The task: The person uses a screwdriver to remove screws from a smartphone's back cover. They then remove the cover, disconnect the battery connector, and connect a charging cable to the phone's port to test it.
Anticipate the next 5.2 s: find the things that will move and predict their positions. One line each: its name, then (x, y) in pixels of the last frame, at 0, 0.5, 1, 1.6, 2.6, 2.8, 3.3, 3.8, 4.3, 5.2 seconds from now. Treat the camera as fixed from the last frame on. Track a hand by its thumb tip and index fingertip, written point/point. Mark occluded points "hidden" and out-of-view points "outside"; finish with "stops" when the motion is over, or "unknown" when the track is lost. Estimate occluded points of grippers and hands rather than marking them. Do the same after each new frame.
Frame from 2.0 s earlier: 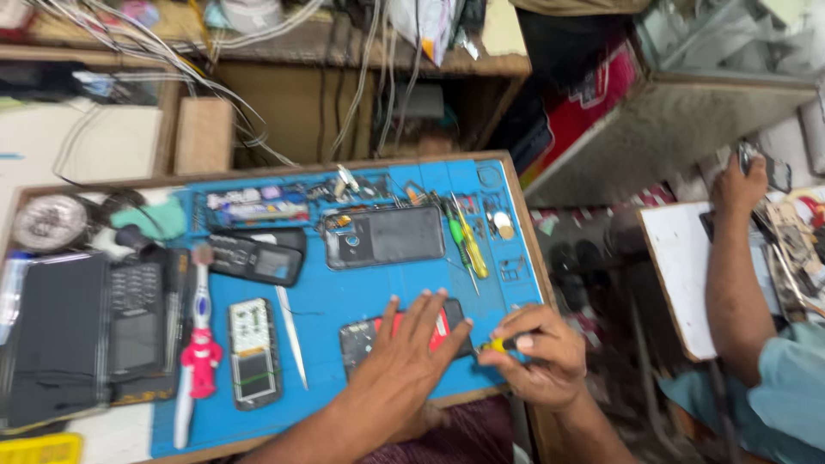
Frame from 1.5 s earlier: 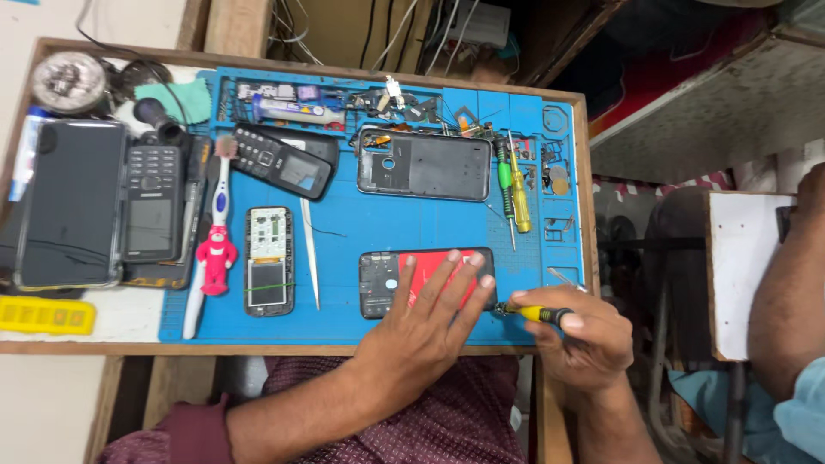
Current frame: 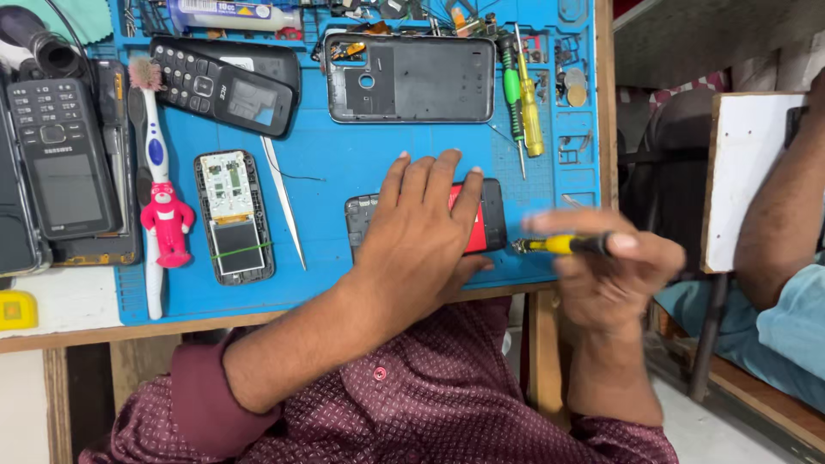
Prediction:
yellow and black screwdriver: (565, 244) (556, 237) (556, 242) (557, 233) (590, 238) (594, 226) (567, 235) (539, 247) stops
left hand: (484, 271)/(473, 172) (498, 261)/(495, 224) (500, 261)/(491, 229) (496, 264)/(492, 234) (391, 113)/(408, 108) (431, 145)/(425, 129) (480, 265)/(495, 177) (478, 267)/(490, 192) (480, 270)/(483, 203) (486, 256)/(480, 210)
right hand: (561, 263)/(604, 238) (555, 246)/(609, 220) (552, 252)/(607, 233) (547, 244)/(609, 221) (580, 236)/(662, 227) (577, 225)/(665, 219) (552, 241)/(625, 233) (535, 253)/(591, 252) (544, 257)/(592, 240) (536, 263)/(583, 240)

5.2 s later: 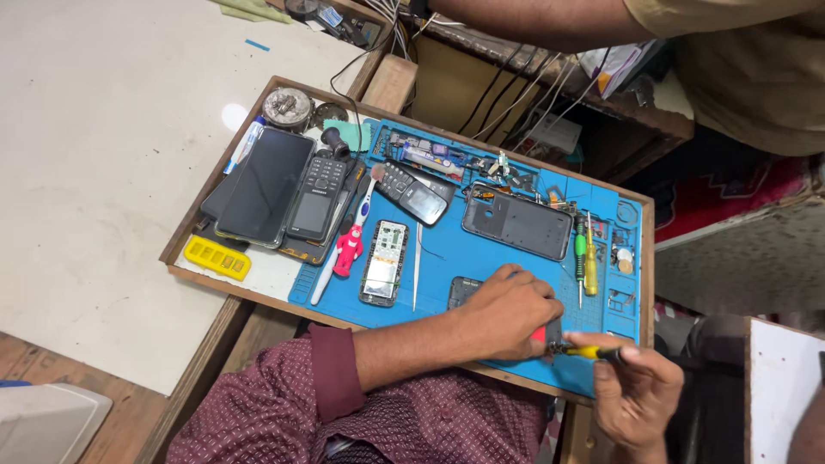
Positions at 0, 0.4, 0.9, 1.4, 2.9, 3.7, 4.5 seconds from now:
yellow and black screwdriver: (586, 351) (596, 352) (604, 346) (631, 356) (648, 313) (543, 297) (543, 297)
smartphone with red battery: (505, 313) (504, 318) (503, 315) (508, 317) (515, 309) (495, 294) (492, 287)
small black plastic speaker cover: (554, 333) (554, 333) (554, 333) (554, 333) (564, 324) (543, 305) (535, 291)
left hand: (544, 357)/(546, 320) (544, 367)/(547, 322) (544, 363)/(550, 327) (545, 339)/(552, 330) (521, 348)/(542, 289) (489, 320)/(517, 277) (490, 313)/(511, 271)
right hand: (587, 367)/(627, 350) (585, 359)/(635, 347) (596, 355)/(648, 346) (622, 353)/(684, 362) (640, 315)/(693, 321) (567, 290)/(577, 267) (602, 300)/(610, 277)

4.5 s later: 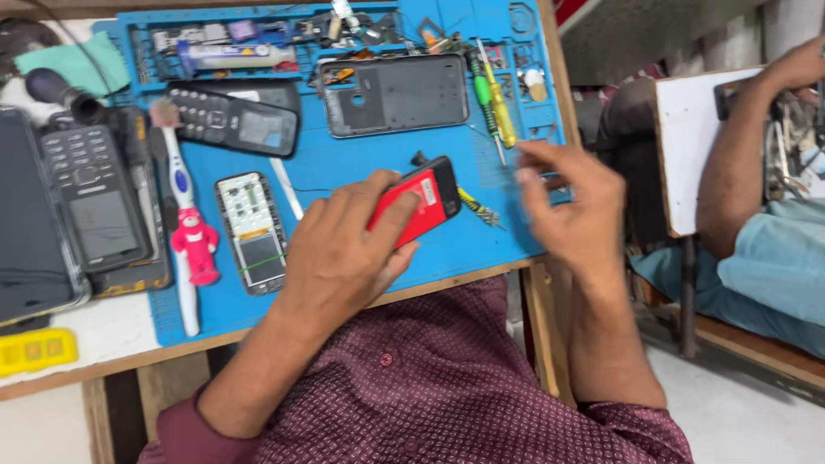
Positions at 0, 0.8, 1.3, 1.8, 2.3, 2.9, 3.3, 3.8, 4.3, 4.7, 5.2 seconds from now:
smartphone with red battery: (397, 214) (404, 243) (394, 251) (402, 251) (394, 238) (397, 234) stops
small black plastic speaker cover: (447, 186) (459, 226) (449, 242) (459, 241) (463, 230) stops
thin metal pin tool: hidden (549, 186) (541, 199) (494, 182) (484, 190) (476, 206) (476, 208) (477, 209) (472, 207) (475, 203) (468, 200)
left hand: (407, 248)/(410, 194) (415, 279)/(424, 203) (433, 297)/(424, 199) (433, 287)/(440, 201) (434, 247)/(449, 197) (429, 236)/(450, 201) (432, 236)/(454, 200) (434, 234)/(461, 199) (430, 254)/(463, 194) (434, 254)/(476, 205) (427, 261)/(473, 204)
right hand: (523, 173)/(524, 142) (559, 194)/(556, 177) (550, 203)/(555, 194) (508, 190)/(500, 179) (498, 190)/(495, 176) (484, 210)/(487, 199) (485, 213)/(486, 202) (495, 212)/(491, 208) (482, 204)/(483, 204) (487, 205)/(485, 201) (477, 204)/(476, 199)

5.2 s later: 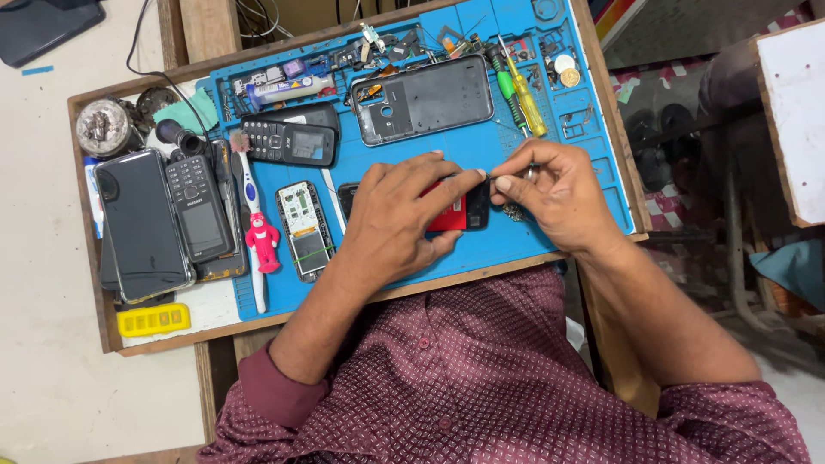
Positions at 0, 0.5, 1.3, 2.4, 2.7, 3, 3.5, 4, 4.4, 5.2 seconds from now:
yellow and black screwdriver: (498, 200) (498, 200) (498, 200) (498, 200) (498, 200) (498, 200) (498, 200) (498, 200) (498, 200) (608, 157)
small black plastic speaker cover: (478, 204) (477, 201) (471, 204) (467, 193) (467, 193) (467, 193) (469, 190) (471, 188) (472, 186) (476, 215)
thin metal pin tool: (490, 177) (483, 170) hidden hidden hidden hidden hidden hidden hidden (529, 167)
left hand: (450, 236)/(477, 175) (454, 237)/(473, 165) (450, 240)/(471, 171) (448, 233)/(455, 171) (447, 236)/(457, 170) (447, 234)/(455, 172) (454, 233)/(447, 167) (454, 233)/(444, 164) (451, 232)/(443, 156) (470, 261)/(457, 177)
right hand: (499, 180)/(498, 174) (495, 175)/(494, 169) (507, 188)/(513, 170) (461, 190)/(467, 165) (457, 192)/(472, 160) (460, 184)/(469, 159) (451, 178)/(452, 158) (450, 179)/(448, 154) (486, 197)/(489, 164) (572, 163)/(611, 139)

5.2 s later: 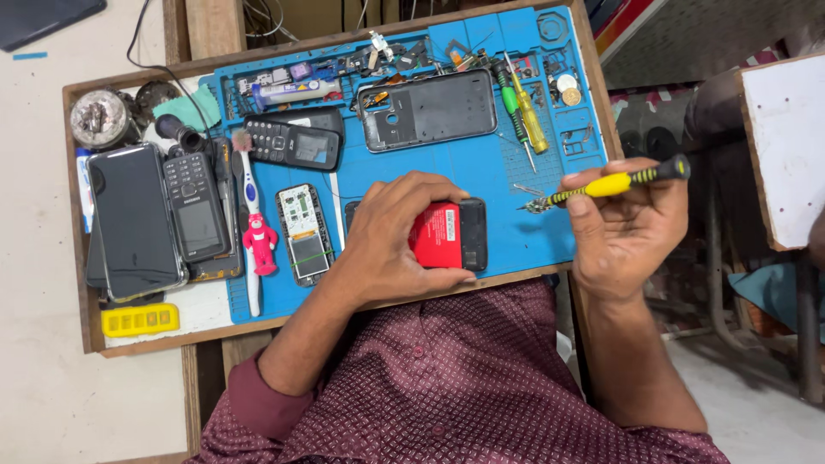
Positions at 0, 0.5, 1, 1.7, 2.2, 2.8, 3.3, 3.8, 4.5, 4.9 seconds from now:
yellow and black screwdriver: (606, 186) (575, 208) (547, 205) (541, 189) (521, 181) (551, 162) (530, 169) (492, 37) (475, 202) (475, 202)
smartphone with red battery: (416, 235) (414, 224) (411, 227) (411, 228) (408, 228) (407, 229) (406, 234) (405, 234) (399, 230) (392, 235)
left hand: (469, 284)/(462, 199) (472, 263)/(464, 184) (467, 265)/(454, 183) (454, 259)/(453, 186) (450, 257)/(449, 187) (450, 260)/(451, 186) (448, 268)/(449, 191) (450, 268)/(449, 190) (441, 260)/(443, 189) (429, 272)/(439, 199)
right hand: (575, 193)/(616, 173) (545, 211)/(647, 187) (518, 214)/(594, 186) (517, 197)/(586, 164) (498, 189)/(557, 158) (532, 170)/(597, 129) (505, 184)/(503, 173) (467, 68)/(465, 73) (474, 213)/(497, 203) (476, 238)/(435, 226)

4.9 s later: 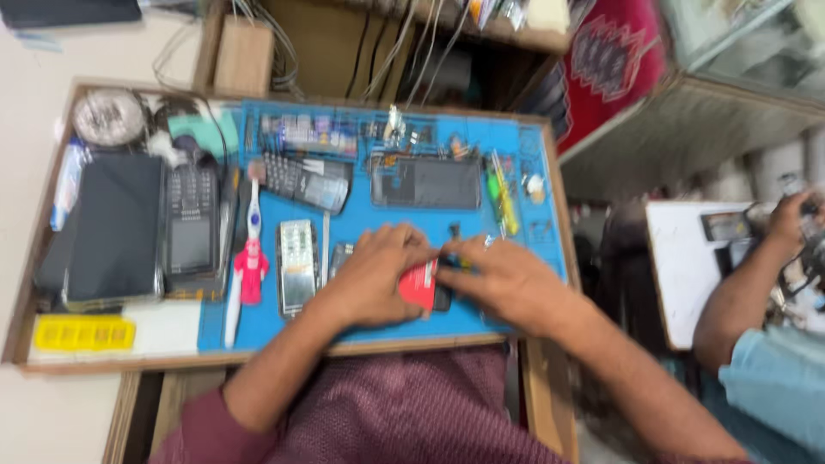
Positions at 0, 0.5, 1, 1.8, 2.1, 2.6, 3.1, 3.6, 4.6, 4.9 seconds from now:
smartphone with red battery: (393, 276) (397, 280) (391, 284) (393, 276) (395, 277) (409, 269) (402, 263) (403, 265) stops
small black plastic speaker cover: (442, 289) (444, 294) (442, 295) (446, 298) (454, 292) (466, 282) (478, 272) (500, 257) stops
left hand: (422, 316)/(441, 250) (424, 324)/(431, 265) (428, 331)/(435, 270) (423, 328)/(432, 267) (425, 330)/(430, 267) (440, 315)/(455, 252) (435, 307)/(448, 244) (436, 307)/(451, 244) (434, 310)/(448, 248) (433, 311)/(447, 253)
right hand: (471, 289)/(438, 272) (461, 299)/(436, 281) (455, 296)/(440, 287) (446, 326)/(429, 302) (445, 333)/(433, 305) (469, 306)/(451, 290) (497, 285)/(489, 277) (506, 268)/(502, 270) (500, 267)/(501, 272) (503, 261)/(505, 268)

